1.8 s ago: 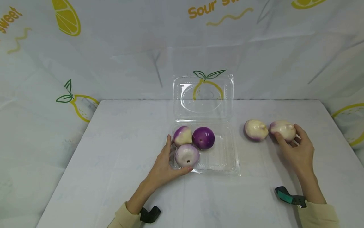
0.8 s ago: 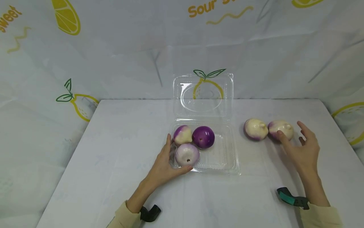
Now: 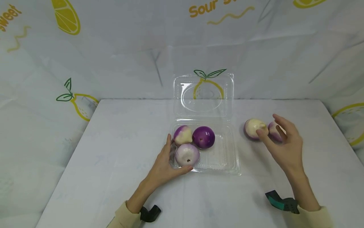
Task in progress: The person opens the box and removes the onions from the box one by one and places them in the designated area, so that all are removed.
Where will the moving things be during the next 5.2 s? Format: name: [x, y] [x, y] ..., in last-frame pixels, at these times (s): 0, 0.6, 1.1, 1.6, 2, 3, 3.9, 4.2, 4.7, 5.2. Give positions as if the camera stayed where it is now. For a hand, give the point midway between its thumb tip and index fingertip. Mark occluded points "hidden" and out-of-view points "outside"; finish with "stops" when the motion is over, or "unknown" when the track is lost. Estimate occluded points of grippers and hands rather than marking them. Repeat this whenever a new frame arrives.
dark purple onion: [204, 137] [204, 137] [204, 137] [204, 137] [204, 138] [205, 144] [208, 142] [212, 140] [216, 139] [225, 137]
right hand: [271, 126] [250, 128] [223, 134] [212, 138] [209, 140] [206, 146] [209, 144] [213, 142] [218, 141] [228, 139]

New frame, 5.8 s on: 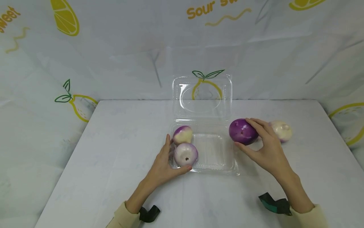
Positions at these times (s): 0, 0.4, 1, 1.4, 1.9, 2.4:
dark purple onion: [243, 132] [263, 128] [296, 123] [307, 124] [310, 129] [308, 132]
right hand: [245, 134] [267, 131] [299, 123] [311, 123] [316, 127] [314, 130]

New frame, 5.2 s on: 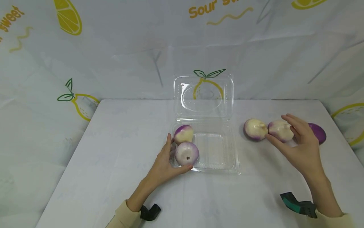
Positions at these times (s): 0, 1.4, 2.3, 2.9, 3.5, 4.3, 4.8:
pale lilac onion: [187, 154] [187, 154] [187, 154] [187, 154] [187, 154] [194, 153] [203, 151]
right hand: [281, 130] [216, 146] [197, 156] [192, 156] [191, 156] [198, 155] [207, 151]

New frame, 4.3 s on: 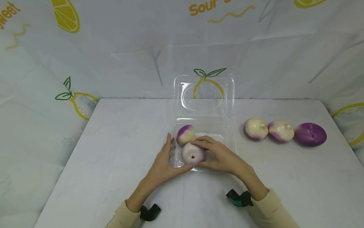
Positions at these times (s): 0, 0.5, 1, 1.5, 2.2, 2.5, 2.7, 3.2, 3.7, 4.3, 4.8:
pale lilac onion: [194, 153] [203, 151] [204, 152] [205, 151] [227, 140] [238, 140] [241, 141] [248, 143] [255, 146] [260, 149] [262, 150]
right hand: [198, 155] [207, 151] [205, 153] [207, 152] [230, 143] [240, 143] [244, 144] [252, 146] [258, 148] [265, 150] [267, 151]

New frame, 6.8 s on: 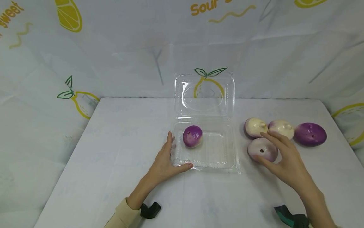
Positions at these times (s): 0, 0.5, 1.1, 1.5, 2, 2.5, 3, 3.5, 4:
small purple and cream onion: [193, 137] [193, 137] [193, 137] [193, 137] [193, 137] [193, 140] [193, 143] [195, 141] [201, 141]
right hand: [263, 148] [244, 141] [218, 139] [203, 138] [195, 135] [195, 139] [194, 143] [196, 142] [201, 142]

